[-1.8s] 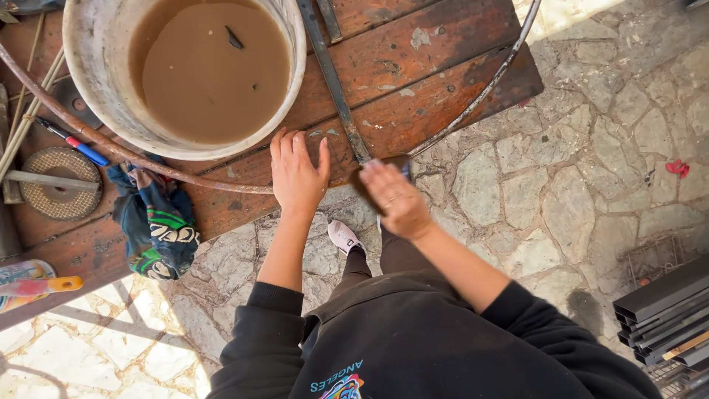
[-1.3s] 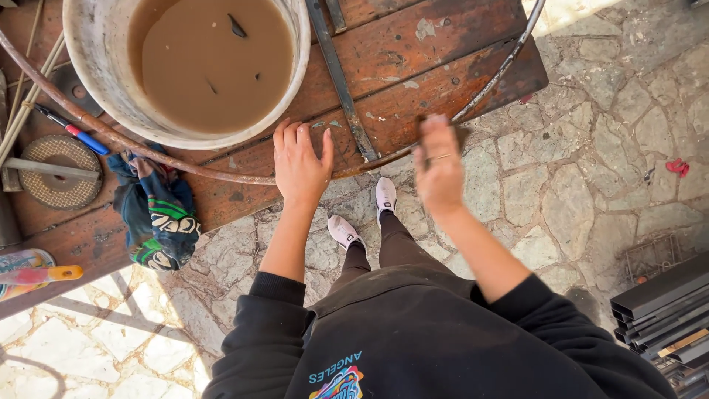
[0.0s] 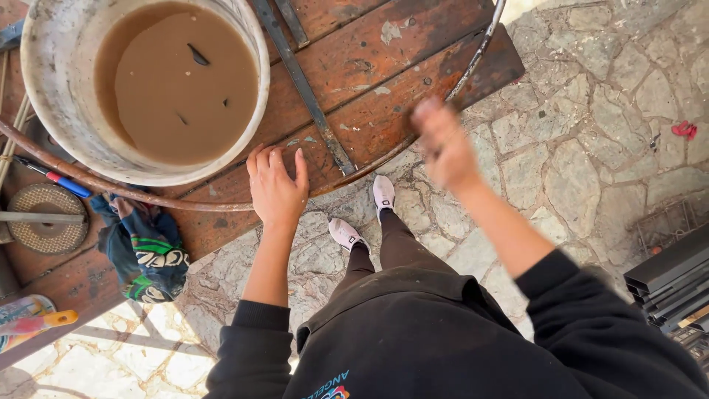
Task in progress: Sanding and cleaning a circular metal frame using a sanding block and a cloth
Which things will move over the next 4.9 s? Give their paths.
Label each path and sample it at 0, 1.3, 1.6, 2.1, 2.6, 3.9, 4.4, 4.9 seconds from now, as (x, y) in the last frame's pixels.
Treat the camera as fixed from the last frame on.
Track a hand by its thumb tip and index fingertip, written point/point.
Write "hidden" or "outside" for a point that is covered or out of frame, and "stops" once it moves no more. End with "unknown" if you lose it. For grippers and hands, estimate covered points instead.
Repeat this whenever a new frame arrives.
dark folded sandpaper piece: (428, 117) outside outside (470, 58) (471, 48) (367, 166) (381, 182) (420, 150)
left hand: (299, 152)/(283, 152) (307, 151)/(285, 149) (305, 154)/(284, 152) (307, 152)/(287, 153) (308, 153)/(285, 143) (321, 164)/(321, 152) (313, 160)/(320, 152) (315, 160)/(324, 149)
right hand: (419, 141)/(410, 115) (505, 10)/outside outside (517, 10)/outside (483, 42)/(469, 25) (320, 177)/(364, 161) (387, 166)/(412, 154) (398, 154)/(429, 150)

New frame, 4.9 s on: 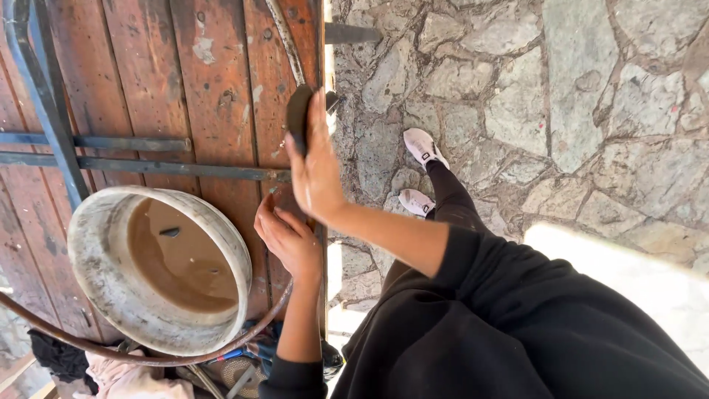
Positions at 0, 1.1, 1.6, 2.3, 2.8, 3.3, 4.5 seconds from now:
dark folded sandpaper piece: (302, 114) (299, 133) (284, 44) (305, 98) (283, 42) hidden outside
right hand: (292, 145)/(312, 101) (297, 153)/(297, 117) (293, 87)/(289, 47) (299, 104)/(301, 67) (283, 68)/(286, 29) unknown

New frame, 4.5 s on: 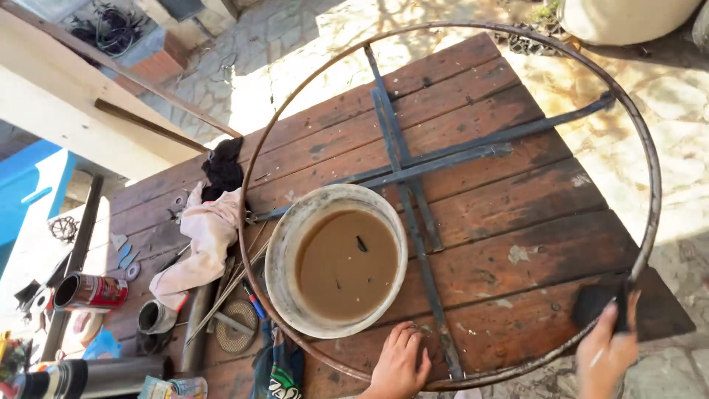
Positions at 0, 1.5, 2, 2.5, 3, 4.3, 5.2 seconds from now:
dark folded sandpaper piece: (602, 305) (625, 297) (606, 289) (638, 263) (570, 339) (446, 388) (481, 375)
right hand: (615, 303)/(630, 289) (632, 306)/(641, 290) (659, 305)/(629, 310) (665, 264)/(649, 279) (576, 346)/(602, 330) (424, 388)/(454, 382) (445, 379)/(484, 384)

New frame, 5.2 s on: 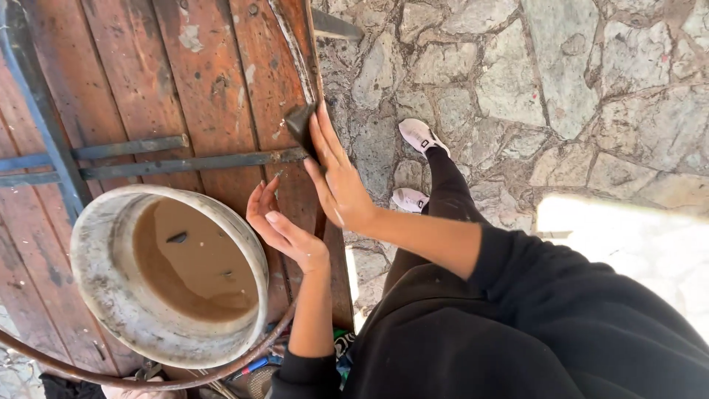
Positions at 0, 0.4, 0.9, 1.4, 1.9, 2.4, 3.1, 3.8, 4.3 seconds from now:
dark folded sandpaper piece: (304, 127) (307, 154) (306, 144) (320, 177) (312, 120) (282, 19) (310, 96) (287, 126) outside
left hand: (265, 211)/(256, 186) (261, 219)/(251, 190) (255, 215)/(251, 187) (260, 208)/(255, 183) (265, 204)/(258, 182) (271, 204)/(258, 181) (277, 186)/(261, 183) (282, 177)/(266, 184) (279, 180)/(271, 193)
right hand: (309, 173)/(313, 127) (313, 190)/(313, 147) (315, 185)/(317, 143) (322, 183)/(322, 141) (315, 162)/(321, 119) (280, 43)/(296, 3) (327, 140)/(293, 121) (318, 154)/(278, 129) outside

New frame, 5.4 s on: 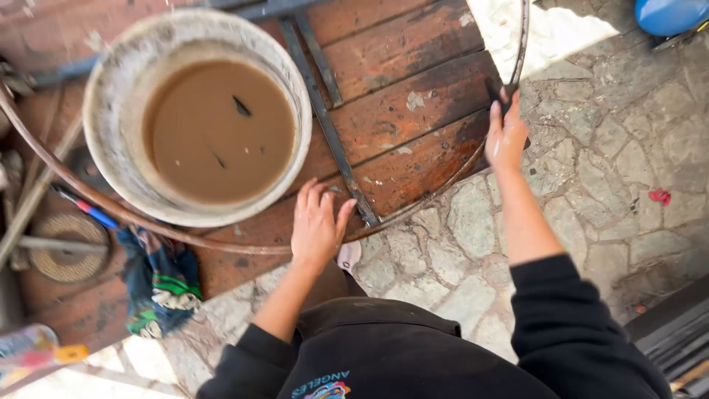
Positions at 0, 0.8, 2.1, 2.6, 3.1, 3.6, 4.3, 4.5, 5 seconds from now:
dark folded sandpaper piece: (502, 100) (463, 160) (530, 7) outside outside (520, 61) (472, 158) (471, 157) (439, 195)
left hand: (353, 203)/(333, 198) (345, 201)/(330, 193) (308, 201)/(305, 218) (310, 202)/(303, 222) (311, 201)/(305, 221) (316, 201)/(311, 213) (327, 197)/(317, 212) stops
right hand: (491, 109)/(502, 93) (454, 176)/(464, 156) outside/(538, 10) outside outside (527, 53)/(523, 47) (462, 173)/(479, 150) (459, 169)/(464, 143) (435, 205)/(438, 181)

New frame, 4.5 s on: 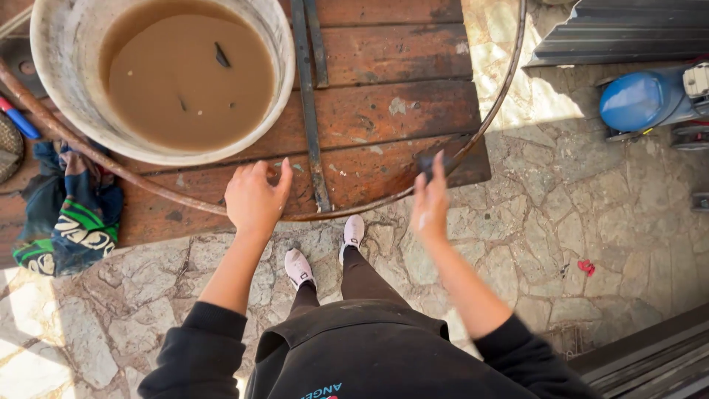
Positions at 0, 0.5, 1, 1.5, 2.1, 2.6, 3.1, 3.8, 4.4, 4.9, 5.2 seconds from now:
dark folded sandpaper piece: (432, 165) (393, 192) (372, 201) (394, 203) (401, 198) (362, 211) (384, 207) (380, 209) (480, 139) (461, 153) (517, 72)
left hand: (285, 166)/(270, 180) (284, 163)/(268, 180) (283, 163)/(267, 179) (283, 163)/(266, 176) (282, 160)/(266, 171) (281, 161)/(263, 171) (279, 161)/(262, 175) (277, 158)/(262, 178) (276, 157)/(261, 176) (273, 156)/(258, 175) (267, 155)/(255, 178)
right hand: (418, 173)/(429, 151) (386, 200)/(396, 178) (360, 217)/(363, 194) (367, 224)/(372, 201) (365, 196)/(384, 211) (338, 210)/(355, 223) (366, 223)/(371, 201) (352, 234)/(352, 210) (459, 153)/(460, 135) (452, 174)/(450, 152) (515, 78)/(515, 71)

